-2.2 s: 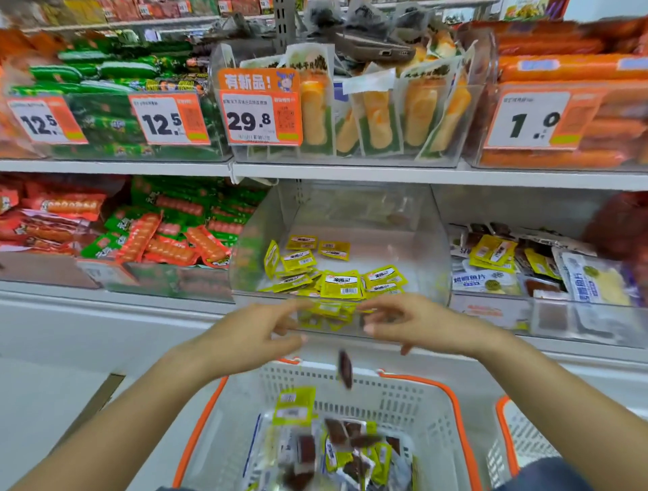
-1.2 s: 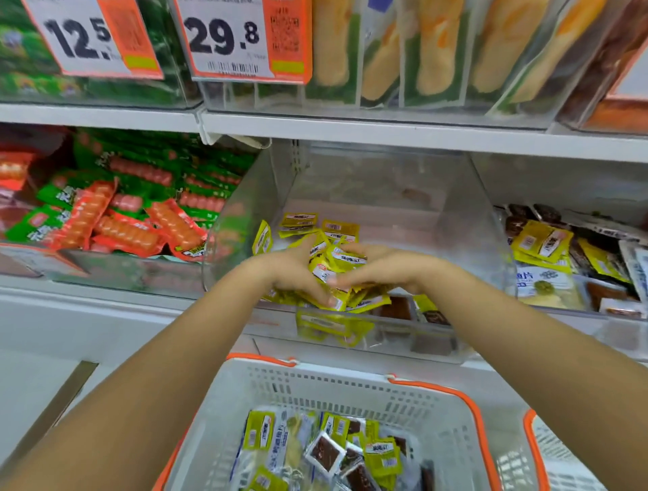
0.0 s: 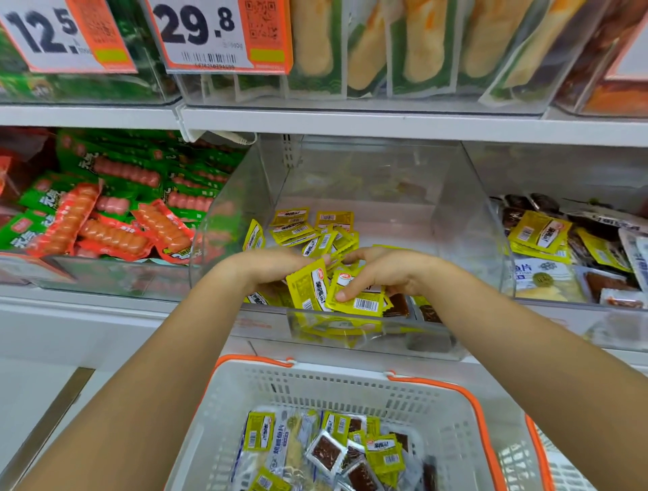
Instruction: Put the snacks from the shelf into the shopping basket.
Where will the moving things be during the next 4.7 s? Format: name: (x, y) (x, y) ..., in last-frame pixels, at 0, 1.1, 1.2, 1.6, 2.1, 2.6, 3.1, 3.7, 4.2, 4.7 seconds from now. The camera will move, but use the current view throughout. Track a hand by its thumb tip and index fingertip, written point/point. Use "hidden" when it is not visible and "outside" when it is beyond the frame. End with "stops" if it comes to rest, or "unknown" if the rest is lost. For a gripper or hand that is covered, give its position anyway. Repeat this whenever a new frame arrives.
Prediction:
bunch of yellow snack packets: (336, 289) (340, 315) (341, 385) outside hidden hidden hidden hidden hidden hidden
left hand: (341, 259)/(326, 284) (330, 316)/(324, 233) (339, 397)/(345, 293) (311, 286)/(301, 254) (304, 273)/(275, 241) (308, 271)/(279, 269) (313, 265)/(294, 251) (326, 303)/(313, 309) (304, 293)/(308, 264) (335, 222)/(304, 209)
right hand: (334, 299)/(336, 263) (344, 310)/(347, 242) (349, 401)/(337, 304) (387, 275)/(383, 249) (400, 328)/(407, 298) (383, 317)/(426, 310) (352, 281)/(366, 285) (380, 321)/(395, 314) (344, 282)/(348, 255) (377, 329)/(371, 251)

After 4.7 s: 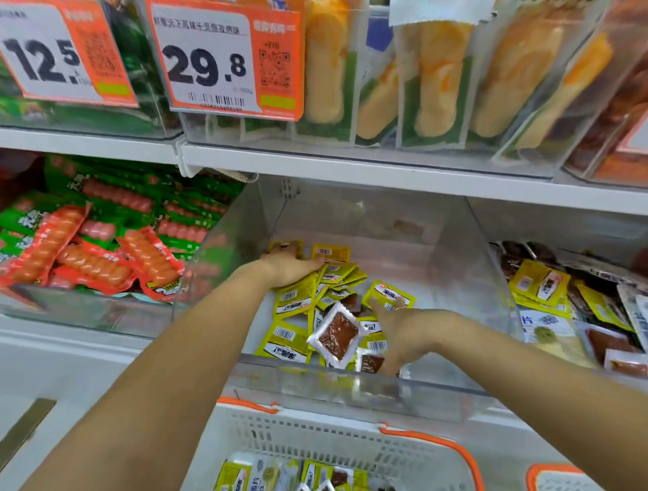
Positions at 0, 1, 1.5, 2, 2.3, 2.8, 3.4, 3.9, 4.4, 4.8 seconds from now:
bunch of brown and yellow snack packets: (334, 329) (339, 330) (332, 307) (334, 306) outside outside hidden hidden hidden hidden
bunch of yellow snack packets: hidden hidden hidden hidden (356, 367) (345, 329) (343, 310) (340, 309) (342, 331) (340, 344)
left hand: (331, 260)/(299, 243) (341, 355)/(317, 317) (314, 330)/(307, 309) (319, 406)/(320, 335) (315, 436)/(307, 382) (305, 373)/(259, 345) (331, 281)/(315, 279) (354, 269)/(348, 258) (313, 358)/(324, 283) (296, 325)/(315, 310)
right hand: (373, 381)/(367, 292) (359, 354)/(320, 274) (367, 316)/(360, 295) (399, 321)/(395, 300) (404, 421)/(387, 389) (414, 367)/(425, 354) (377, 286)/(391, 282) (332, 329)/(364, 284) (335, 327)/(348, 286) (338, 346)/(358, 312)

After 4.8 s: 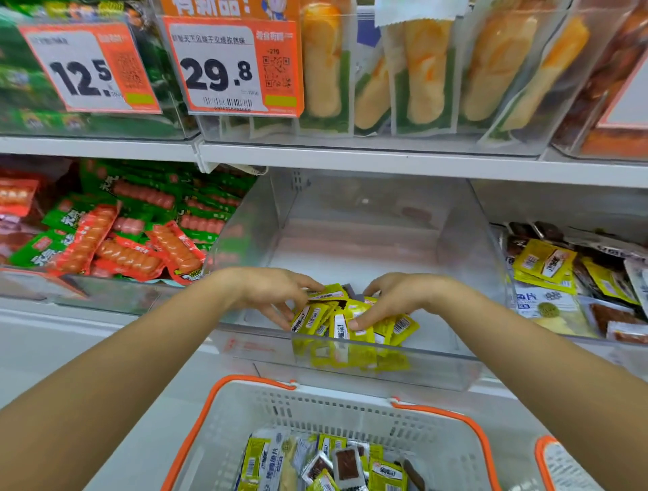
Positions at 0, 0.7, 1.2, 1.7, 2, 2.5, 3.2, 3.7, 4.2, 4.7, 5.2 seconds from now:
bunch of yellow snack packets: (349, 322) (341, 321) (336, 321) (338, 327) (340, 327) (338, 323) (338, 320) (339, 327) (339, 317) (342, 275) (353, 480)
left hand: (309, 306)/(326, 293) (327, 304)/(307, 295) (308, 306)/(310, 306) (299, 342)/(304, 317) (288, 348)/(301, 315) (324, 333)/(302, 305) (308, 296)/(310, 295) (313, 333)/(306, 293) (327, 331)/(324, 303) (345, 309)/(335, 259) (339, 435)/(339, 414)
right hand: (347, 323)/(366, 294) (349, 328)/(350, 299) (351, 334)/(333, 298) (347, 330)/(343, 294) (367, 345)/(362, 291) (362, 342)/(349, 301) (357, 339)/(348, 303) (352, 339)/(344, 313) (338, 339)/(331, 308) (359, 338)/(367, 278) (394, 459)/(388, 434)

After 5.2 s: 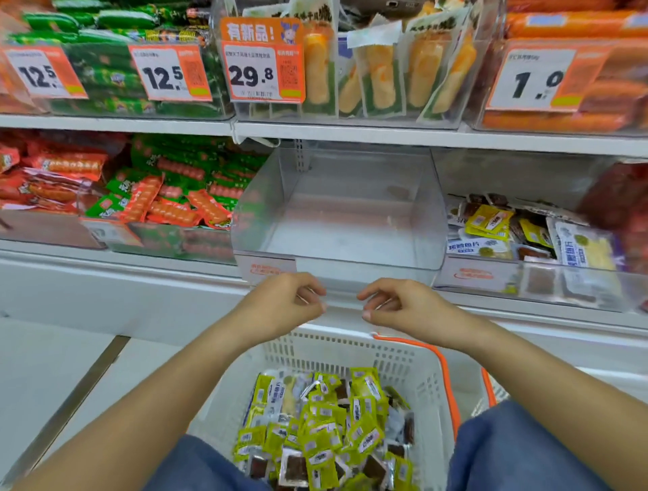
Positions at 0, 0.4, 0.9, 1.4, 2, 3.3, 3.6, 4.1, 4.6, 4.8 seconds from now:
clear plastic bin: (341, 223) (335, 222) (333, 215) stops
clear plastic bin: (532, 238) (532, 238) (532, 238) (532, 238) (523, 245) (556, 252) stops
bunch of white and blue fish snack packets: hidden hidden hidden (541, 249) (541, 249) (526, 262) (514, 259) (515, 262) (519, 263) (522, 262)
left hand: (325, 306)/(326, 296) (373, 270)/(370, 245) (374, 241)/(381, 239) (457, 232)/(465, 223) (496, 258)/(499, 248) (489, 287)/(496, 241) (517, 268)/(463, 240) (489, 244)/(484, 243) (554, 243)/(488, 246) (551, 245)/(491, 252)
right hand: (360, 318)/(355, 302) (410, 283)/(405, 265) (423, 272)/(417, 254) (537, 253)/(544, 248) (590, 278)/(600, 273) (541, 289)/(561, 244) (528, 285)/(551, 234) (573, 256)/(599, 274) (546, 252)/(547, 256) (579, 242)/(582, 268)

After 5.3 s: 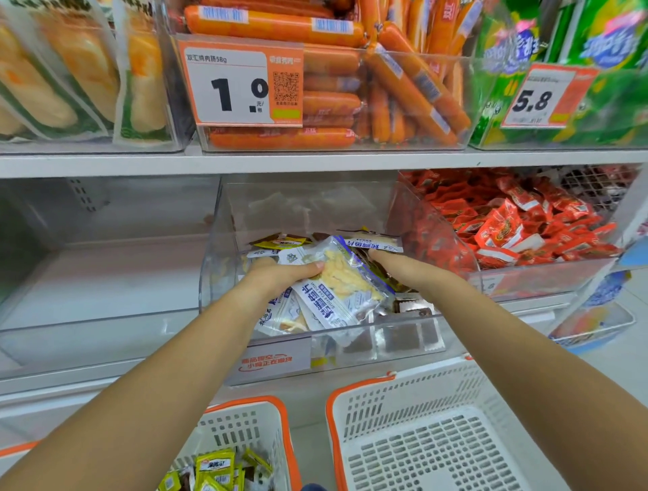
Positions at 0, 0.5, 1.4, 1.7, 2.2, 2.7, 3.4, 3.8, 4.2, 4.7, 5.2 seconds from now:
bunch of white and blue fish snack packets: (326, 285) (338, 275) outside outside outside outside outside outside outside outside hidden
bunch of white and yellow snack packets: hidden hidden (178, 446) (178, 446) (335, 281) (327, 271) (330, 254) (325, 253) (352, 244) (242, 321) (204, 481)
left hand: (330, 261)/(300, 272) (343, 267)/(335, 250) outside/(51, 384) (70, 309)/(84, 305) (300, 296)/(288, 274) (323, 323)/(308, 247) (319, 264)/(328, 223) (295, 240)/(310, 219) (306, 246)/(338, 208) (115, 367)/(135, 291) (162, 329)/(173, 316)
right hand: (368, 250)/(372, 267) (353, 284)/(340, 263) (135, 450)/(176, 346) (277, 276)/(267, 277) (393, 289)/(404, 267) (335, 311)/(347, 243) (332, 287)/(350, 231) (351, 259)/(348, 237) (360, 256)/(345, 229) (220, 358)/(206, 328) (286, 306)/(277, 301)

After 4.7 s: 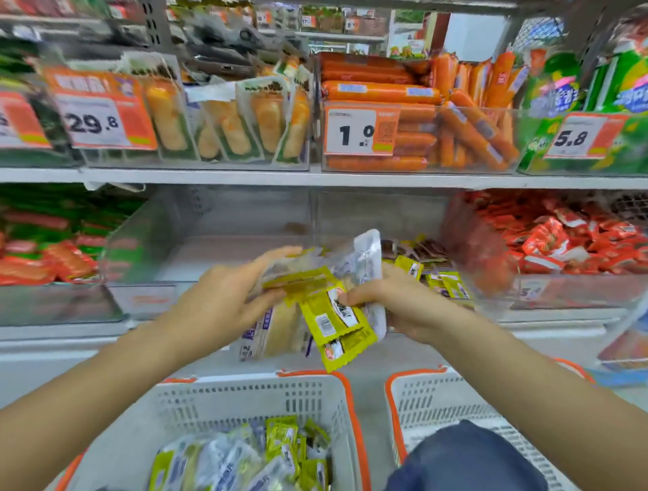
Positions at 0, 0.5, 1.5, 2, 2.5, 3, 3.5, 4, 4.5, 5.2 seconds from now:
bunch of white and yellow snack packets: (319, 304) (273, 439) (273, 439) (273, 439) (273, 439) (273, 439) (273, 439) (273, 439) (273, 439) hidden
bunch of yellow and brown snack packets: hidden (371, 287) (407, 285) (410, 286) (401, 288) (390, 286) (388, 285) (390, 284) (386, 242) (263, 424)
left hand: (291, 292)/(308, 248) (303, 280)/(310, 273) (403, 294)/(379, 292) (409, 286)/(386, 290) (388, 298)/(374, 298) (359, 303)/(362, 295) (381, 293)/(358, 292) (387, 305)/(370, 287) (381, 260)/(366, 232) (328, 247)/(335, 251)
right hand: (340, 301)/(328, 283) (373, 280)/(369, 275) (421, 305)/(418, 275) (418, 294)/(434, 288) (414, 300)/(411, 289) (429, 316)/(398, 286) (407, 305)/(405, 276) (403, 311)/(398, 283) (388, 270)/(390, 237) (403, 259)/(401, 254)

